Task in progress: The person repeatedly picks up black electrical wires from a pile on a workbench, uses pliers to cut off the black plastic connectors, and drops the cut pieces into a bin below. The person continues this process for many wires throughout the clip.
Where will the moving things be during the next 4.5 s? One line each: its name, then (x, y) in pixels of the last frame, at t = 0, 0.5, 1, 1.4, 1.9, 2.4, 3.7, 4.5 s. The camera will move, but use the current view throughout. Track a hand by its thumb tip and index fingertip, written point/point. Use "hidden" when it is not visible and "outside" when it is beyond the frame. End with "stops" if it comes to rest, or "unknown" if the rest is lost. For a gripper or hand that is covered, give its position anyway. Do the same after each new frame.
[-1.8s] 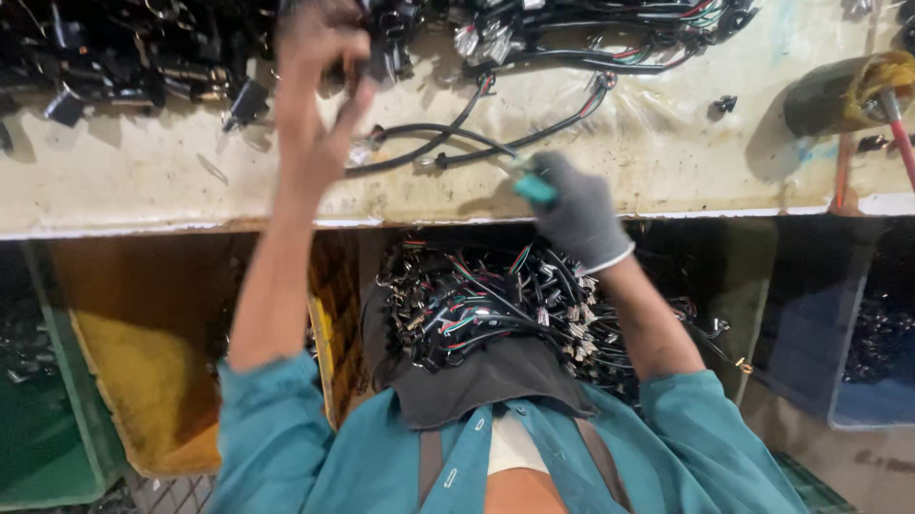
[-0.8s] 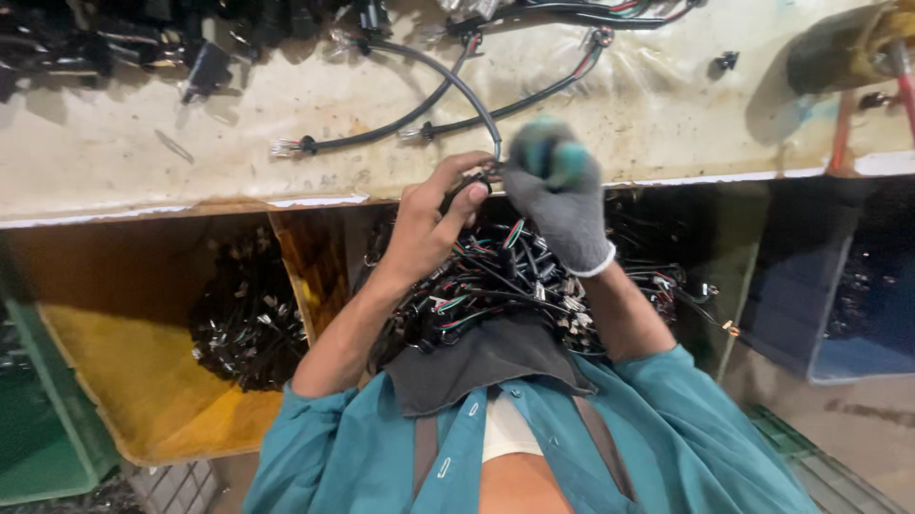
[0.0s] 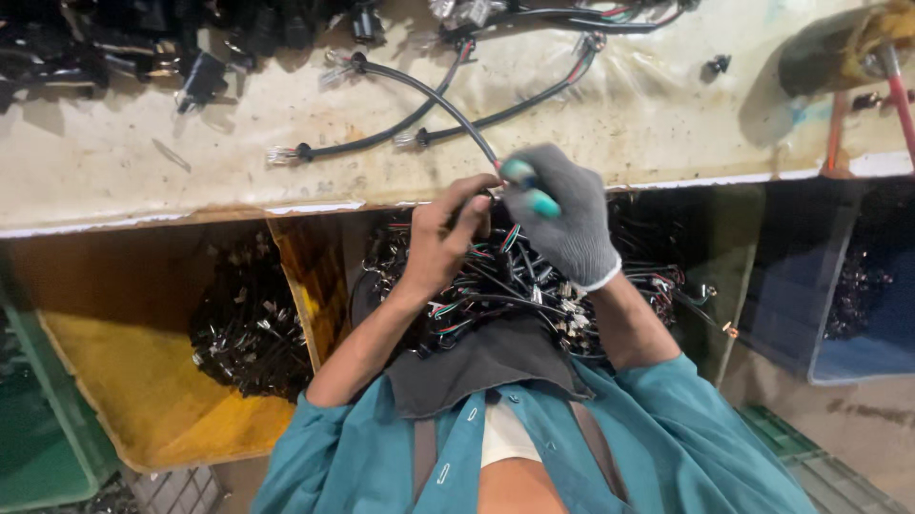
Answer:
teal-handled pliers: (528, 188) (544, 254) (644, 221) (559, 119) (525, 159) (568, 251) (629, 171) (493, 156)
black sleeved wire: (440, 103) (398, 187) (440, 164) (511, 293) hidden hidden hidden hidden
black sleeved wire: (520, 107) (520, 107) (520, 107) (487, 148) (443, 127) (447, 154) (433, 174) hidden
black plastic connector: (483, 204) (484, 235) (486, 251) hidden hidden hidden hidden hidden
black plastic connector: hidden hidden hidden hidden (334, 42) (483, 227) (487, 255) hidden
left hand: (487, 201)/(496, 187) (489, 220)/(502, 214) (502, 251)/(503, 221) (445, 258)/(457, 215) (352, 55)/(331, 16) (491, 230)/(498, 211) (508, 263)/(501, 206) (293, 70)/(265, 49)
right hand: (502, 197)/(509, 181) (497, 242)/(481, 213) (573, 230)/(581, 231) (570, 100)/(568, 89) (528, 167)/(535, 147) (525, 217)/(527, 215) (531, 225)/(540, 209) (499, 158)/(494, 126)

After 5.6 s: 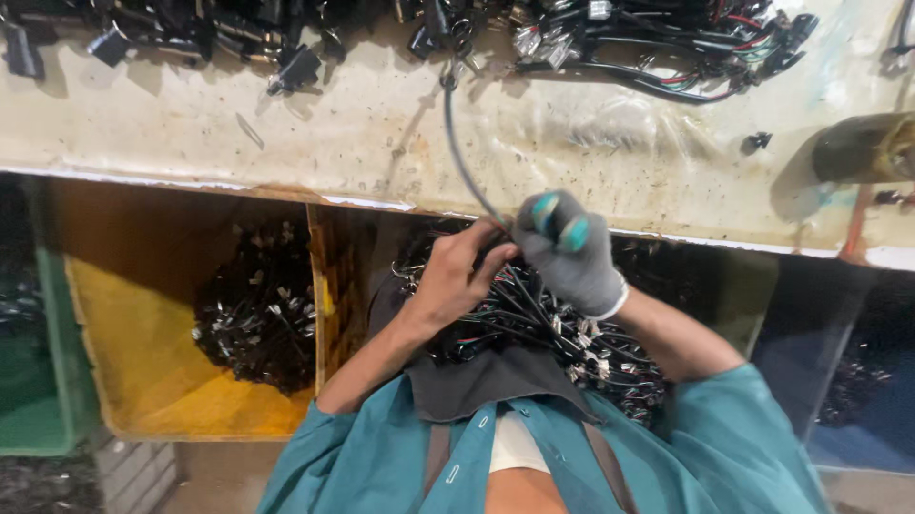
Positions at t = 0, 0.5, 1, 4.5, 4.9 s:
teal-handled pliers: (556, 223) (677, 236) (593, 159) hidden (834, 92)
black sleeved wire: (460, 164) (475, 195) hidden hidden hidden
black plastic connector: (493, 250) (510, 273) hidden hidden hidden
left hand: (508, 243)/(506, 222) (533, 282)/(533, 229) (451, 87)/(463, 44) outside (652, 159)/(669, 150)
right hand: (519, 229)/(527, 227) (599, 246)/(606, 250) (607, 157)/(613, 141) outside (778, 161)/(739, 160)

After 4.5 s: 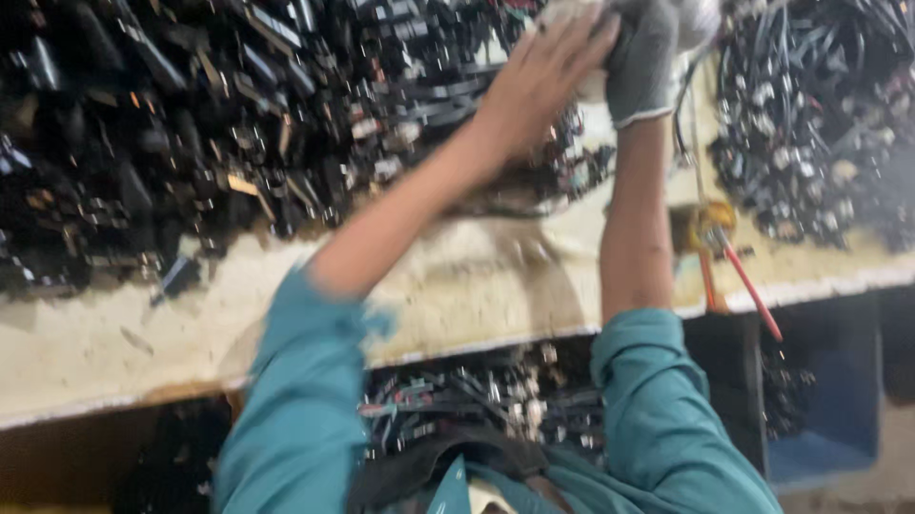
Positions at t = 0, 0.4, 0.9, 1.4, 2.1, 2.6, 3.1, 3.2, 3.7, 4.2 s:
light grey knit glove: hidden (524, 319) (425, 404) (428, 419) (432, 444) (432, 444) (432, 444) (432, 444) hidden hidden
grey knit glove: hidden hidden hidden (362, 307) (325, 404) (390, 351) (376, 321) (402, 313) (411, 412) (421, 422)
left hand: (558, 81)/(626, 5) (512, 288)/(521, 281) (488, 372)/(504, 353) (266, 251)/(270, 255) (304, 352)/(319, 350) (370, 335)/(359, 298) (317, 331)/(288, 307) (293, 349)/(253, 335) (404, 376)/(399, 354) (421, 436)/(417, 423)
right hand: outside (603, 275)/(581, 273) (563, 276)/(558, 254) (428, 437)/(427, 402) (610, 226)/(644, 179) (442, 401)/(462, 353) (436, 331)/(438, 314) (440, 325)/(440, 309) (434, 379)/(413, 375) (399, 449)/(392, 433)

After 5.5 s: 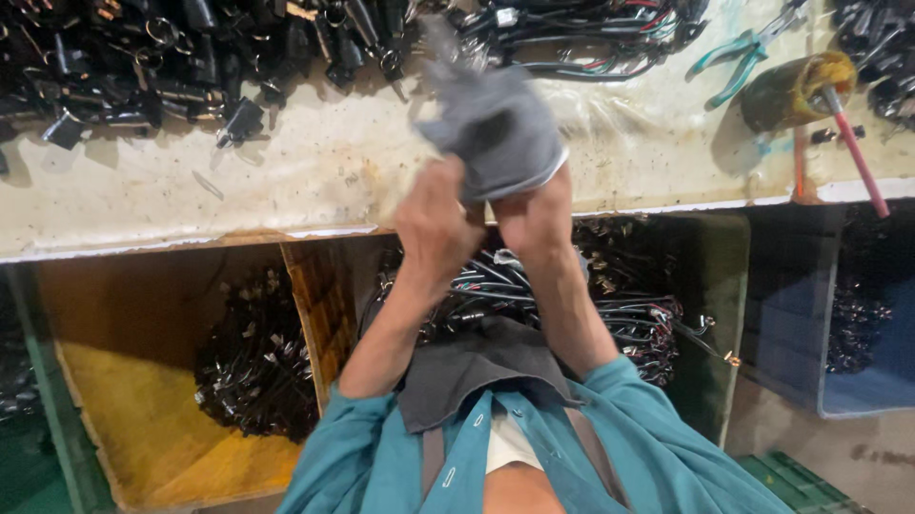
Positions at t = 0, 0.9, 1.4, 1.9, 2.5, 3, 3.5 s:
grey knit glove: (493, 121) (517, 107) (591, 101) (645, 144) (655, 148) hidden hidden
left hand: (480, 189)/(466, 160) (505, 184)/(499, 146) (509, 161)/(499, 132) (527, 290)/(517, 273) (558, 286)/(574, 274) (534, 288)/(543, 268) (429, 250)/(430, 243)
right hand: (536, 154)/(522, 126) (547, 116)/(522, 98) (580, 94)/(560, 67) (544, 221)/(529, 203) (598, 163)/(587, 159) (602, 234)/(607, 220) (442, 185)/(440, 164)

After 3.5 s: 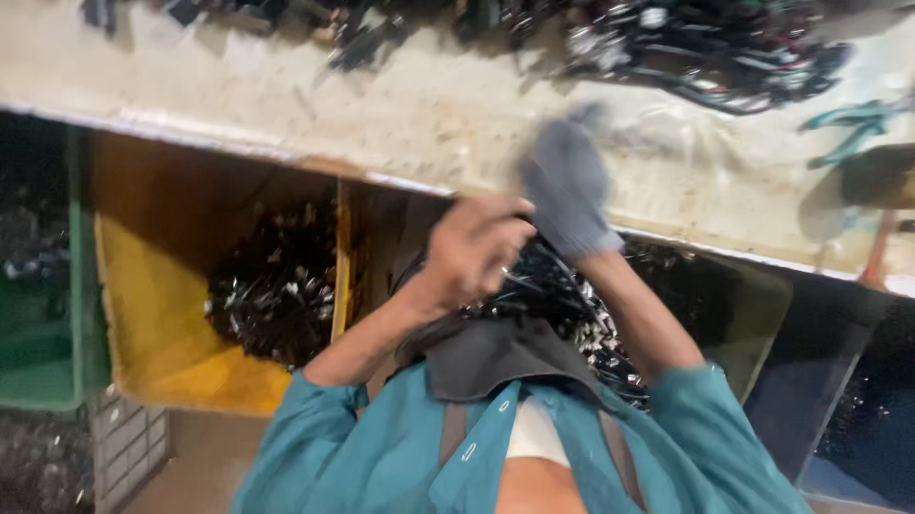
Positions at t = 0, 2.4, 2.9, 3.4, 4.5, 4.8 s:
teal-handled pliers: (858, 126) (858, 126) (814, 141) (649, 202) (594, 270) (768, 284)
black sleeved wire: hidden (572, 162) (572, 162) (565, 161) (488, 182) (501, 201)
black plastic connector: hidden hidden hidden (550, 260) (530, 250) (537, 277)
bundle of black wires: (701, 54) (691, 84) (666, 120) stops
left hand: (517, 232)/(524, 225) (416, 56)/(398, 26) (433, 85)/(412, 56) (555, 262)/(567, 229) (553, 252)/(551, 234) (555, 275)/(554, 257)
right hand: (528, 171)/(535, 150) (672, 80)/(714, 34) (828, 130)/(857, 106) (644, 219)/(642, 189) (566, 264)/(565, 251) (638, 287)/(643, 279)

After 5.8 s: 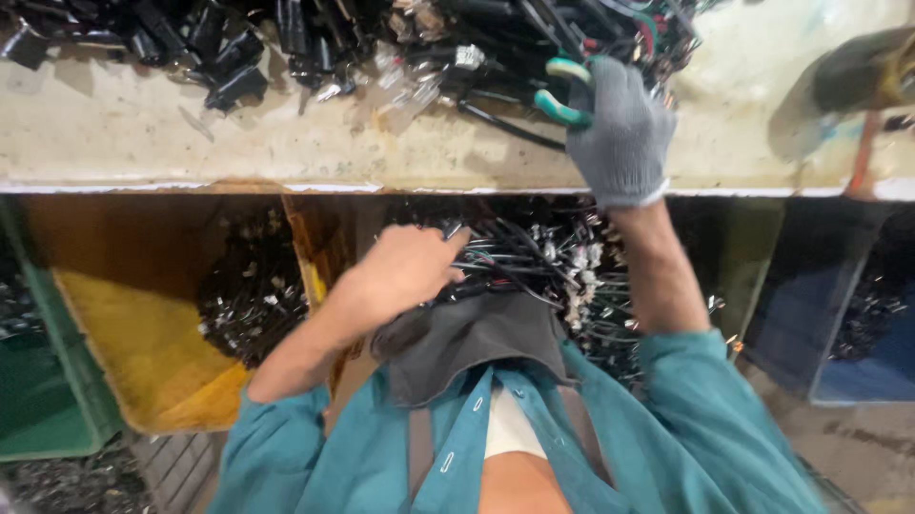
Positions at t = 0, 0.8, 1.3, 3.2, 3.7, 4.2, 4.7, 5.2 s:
teal-handled pliers: (568, 91) (548, 153) (514, 155) (596, 54) (527, 170) (565, 185) (657, 193) (573, 221)
black sleeved wire: hidden (512, 65) (500, 59) (518, 270) hidden hidden hidden hidden
black sleeved wire: hidden hidden hidden hidden (519, 70) (536, 71) (544, 98) (507, 118)
black plastic connector: hidden (424, 160) (468, 194) hidden hidden hidden hidden hidden
black plastic connector: hidden hidden hidden hidden hidden hidden (246, 60) (417, 233)
left hand: (460, 255)/(471, 209) (448, 178)/(439, 156) (479, 198)/(479, 164) (463, 278)/(504, 234) (366, 69)/(333, 7) unknown
right hand: (577, 76)/(591, 66) (549, 160)/(570, 139) (531, 163)/(542, 133) (544, 42)/(555, 11) (555, 158)/(549, 135) (560, 163)/(567, 144) (617, 166)/(629, 148) (540, 198)/(546, 184)

